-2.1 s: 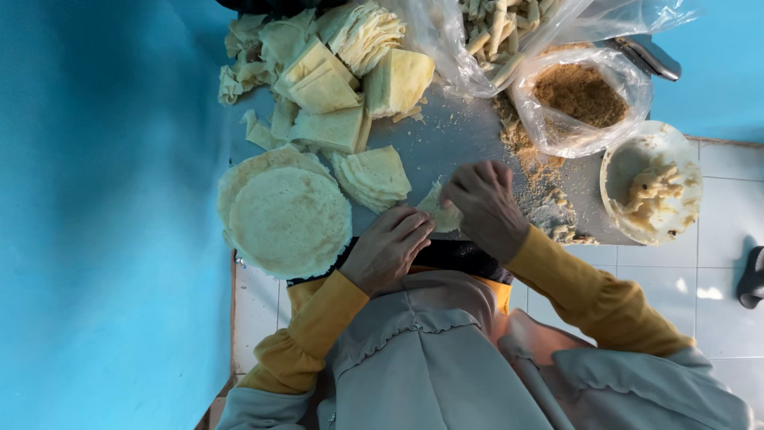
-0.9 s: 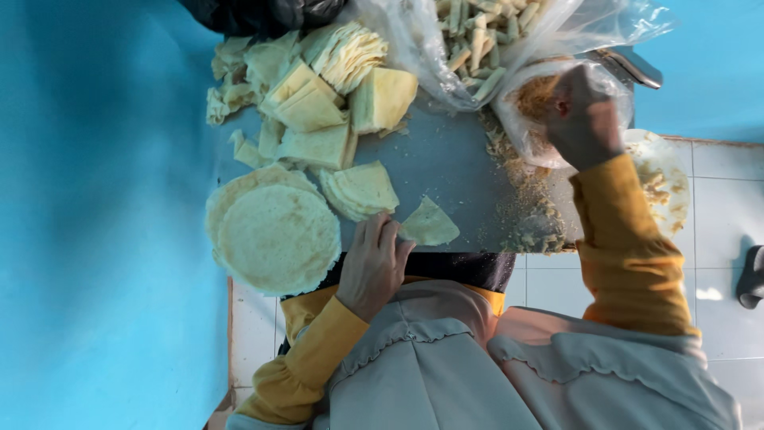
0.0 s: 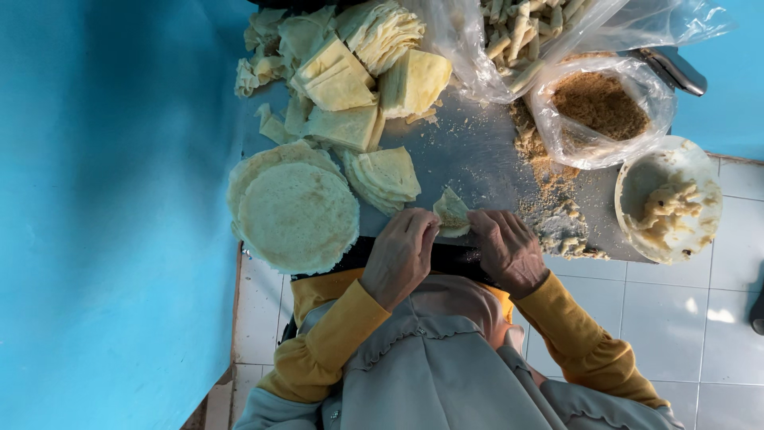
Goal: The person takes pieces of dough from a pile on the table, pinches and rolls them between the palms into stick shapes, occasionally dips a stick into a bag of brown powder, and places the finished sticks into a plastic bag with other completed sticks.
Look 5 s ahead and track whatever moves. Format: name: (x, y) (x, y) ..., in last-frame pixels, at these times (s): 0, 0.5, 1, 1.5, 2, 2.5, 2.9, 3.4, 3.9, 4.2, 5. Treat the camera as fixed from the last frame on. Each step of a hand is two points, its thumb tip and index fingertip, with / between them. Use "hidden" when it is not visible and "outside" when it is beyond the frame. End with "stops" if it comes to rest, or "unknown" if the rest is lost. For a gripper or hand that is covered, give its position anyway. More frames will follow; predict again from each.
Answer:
triangular dough wrapper: (451, 214) (449, 211) (450, 205) (451, 211) (449, 211) (449, 209) (450, 197) hidden hidden hidden hidden
triangular dough wrapper: hidden hidden hidden hidden hidden hidden hidden (383, 170) (388, 165) (455, 137) (437, 218)
left hand: (435, 229)/(433, 222) (431, 242)/(443, 221) (438, 230)/(445, 220) (435, 221)/(438, 213) (432, 226)/(438, 216) (439, 240)/(437, 206) (419, 220)/(402, 182) (395, 228)/(386, 195) (387, 228)/(386, 193) (392, 220)/(384, 194) (417, 250)/(422, 232)
right hand: (479, 228)/(476, 214) (468, 232)/(467, 204) (464, 220)/(468, 177) (465, 217)/(467, 161) (464, 219)/(466, 166) (457, 232)/(462, 199) (456, 213)/(467, 164) (403, 193)/(402, 144) (406, 172)/(402, 130) (476, 157)/(477, 138) (585, 268)/(558, 237)

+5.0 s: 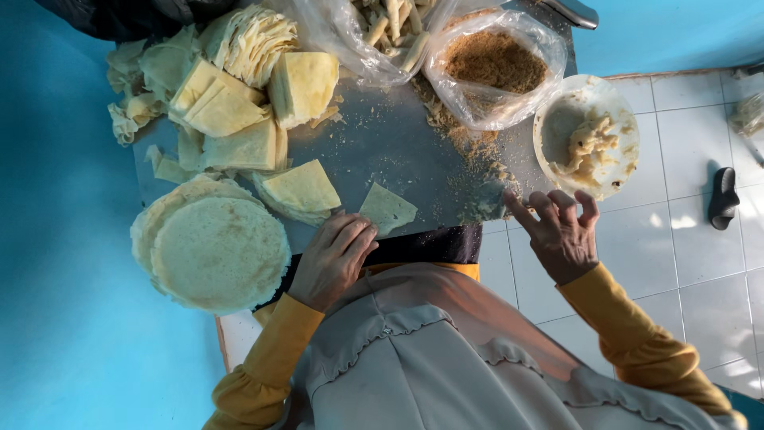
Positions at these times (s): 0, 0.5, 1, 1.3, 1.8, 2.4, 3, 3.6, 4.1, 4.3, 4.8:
triangular dough wrapper: (386, 209) (397, 205) (400, 203) (397, 206) (394, 207) (400, 205) (401, 203) (401, 202) (398, 194) (396, 198) (395, 192)
left hand: (375, 246)/(374, 227) (385, 242)/(385, 225) (391, 241)/(391, 222) (389, 241)/(389, 224) (383, 241)/(384, 227) (385, 228)/(369, 221) (388, 225)/(377, 220) (397, 232)/(396, 212) (394, 224)/(395, 205) (394, 226)/(395, 207) (393, 213)/(393, 201)
right hand: (541, 218)/(508, 195) (424, 207)/(394, 186) (426, 190)/(410, 178) (434, 215)/(402, 195) (489, 69)/(489, 50) (440, 165)/(444, 147) (433, 202)/(433, 193) (431, 207)/(418, 183) (408, 201)/(395, 161) (414, 215)/(401, 185) (408, 203)/(413, 178)

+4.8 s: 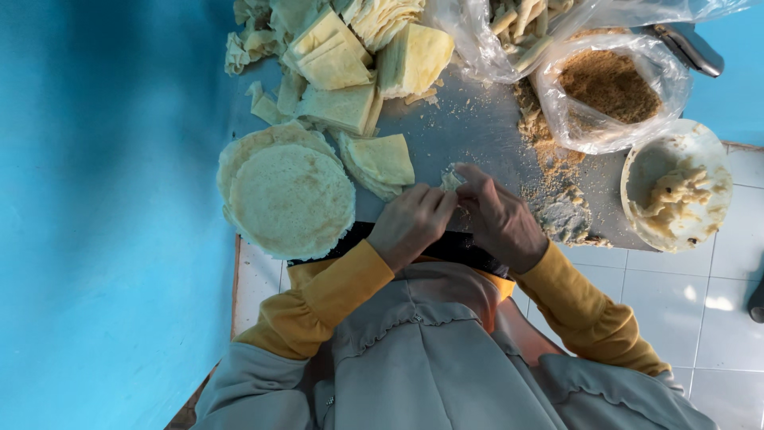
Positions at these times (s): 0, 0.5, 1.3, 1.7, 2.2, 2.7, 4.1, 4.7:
triangular dough wrapper: (452, 189) (451, 188) (453, 184) (447, 172) hidden hidden hidden hidden
triangular dough wrapper: hidden hidden hidden hidden (387, 153) (444, 117) (455, 95) (455, 95)
left hand: (442, 209)/(446, 198) (439, 202)/(444, 192) (451, 220)/(442, 181) (409, 189)/(395, 149) (374, 203)/(375, 168) (378, 195)/(381, 161) (423, 232)/(430, 215) (428, 235)/(437, 215)
right hand: (463, 203)/(481, 179) (467, 194)/(463, 153) (461, 220)/(465, 178) (455, 186)/(461, 133) (402, 179)/(402, 115) (466, 119)/(473, 76) (493, 204)/(459, 188) (469, 197)/(455, 170)

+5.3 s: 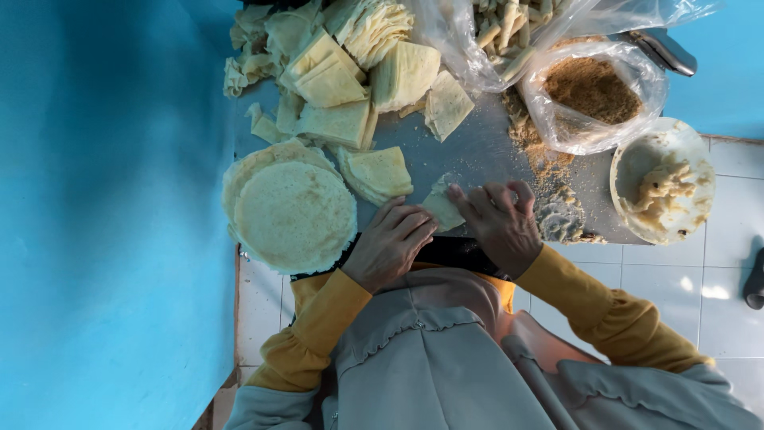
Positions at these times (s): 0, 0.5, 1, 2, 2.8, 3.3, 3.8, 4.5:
left hand: (429, 241)/(437, 224) (424, 241)/(430, 225) (430, 232)/(426, 218) (430, 223)/(422, 219) (430, 233)/(438, 218) (435, 230)/(438, 215) (431, 229)/(438, 209) (427, 214)/(428, 205)
right hand: (474, 213)/(451, 185) (577, 120)/(556, 122) (568, 74)/(566, 79) (471, 209)/(472, 205) (477, 212)/(462, 184) (466, 216)/(460, 185) (453, 214)/(451, 179) (450, 209)/(453, 178)

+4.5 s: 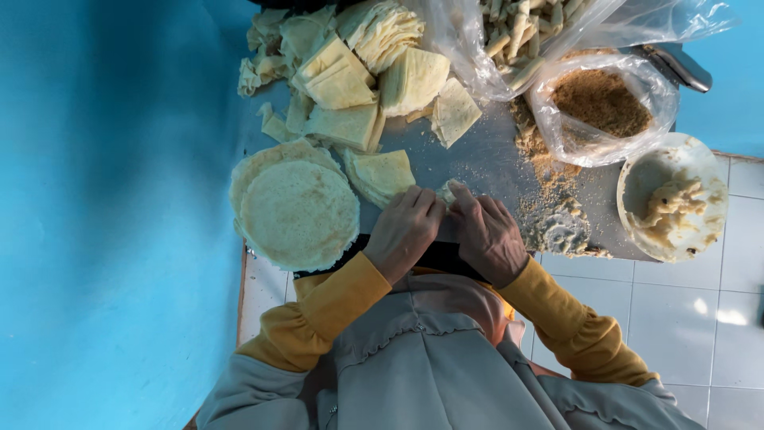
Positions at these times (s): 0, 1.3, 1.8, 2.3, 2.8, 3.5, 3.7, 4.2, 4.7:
triangular dough wrapper: hidden hidden (387, 165) (415, 161) (441, 214) (439, 222) (446, 221) stops
left hand: (432, 220)/(433, 211) (395, 218)/(389, 189) (387, 228)/(389, 187) (407, 219)/(400, 181) (423, 248)/(426, 226) (421, 247)/(426, 230) (424, 246)/(431, 231) (434, 248)/(442, 233) (433, 248)/(439, 232)
right hand: (455, 216)/(458, 185) (526, 84)/(541, 42) (404, 184)/(407, 130) (433, 152)/(438, 117) (469, 247)/(463, 230) (566, 250)/(554, 220) (586, 242)/(574, 233) (479, 224)/(449, 198) (470, 249)/(458, 226)

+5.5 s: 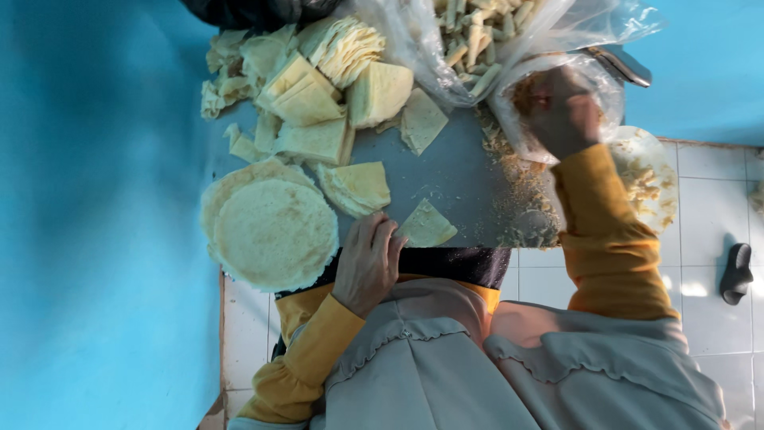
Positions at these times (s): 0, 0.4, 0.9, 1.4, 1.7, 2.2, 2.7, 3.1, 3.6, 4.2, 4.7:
left hand: (403, 238)/(394, 226) (412, 241)/(399, 235) (416, 239)/(406, 238) (418, 259)/(426, 232) (419, 252)/(424, 235) (420, 243)/(424, 231) (414, 228)/(418, 223) (420, 238)/(418, 229) (412, 239)/(415, 225) (414, 216)/(409, 183) (374, 235)/(366, 205)
right hand: (535, 92)/(538, 85) (431, 232)/(435, 218) (461, 242)/(456, 229) (440, 260)/(449, 228) (450, 241)/(445, 217) (446, 231)/(439, 186) (438, 225)/(436, 182) (435, 240)/(438, 205) (437, 233)/(436, 195) (441, 222)/(433, 178) (475, 131)/(469, 84)

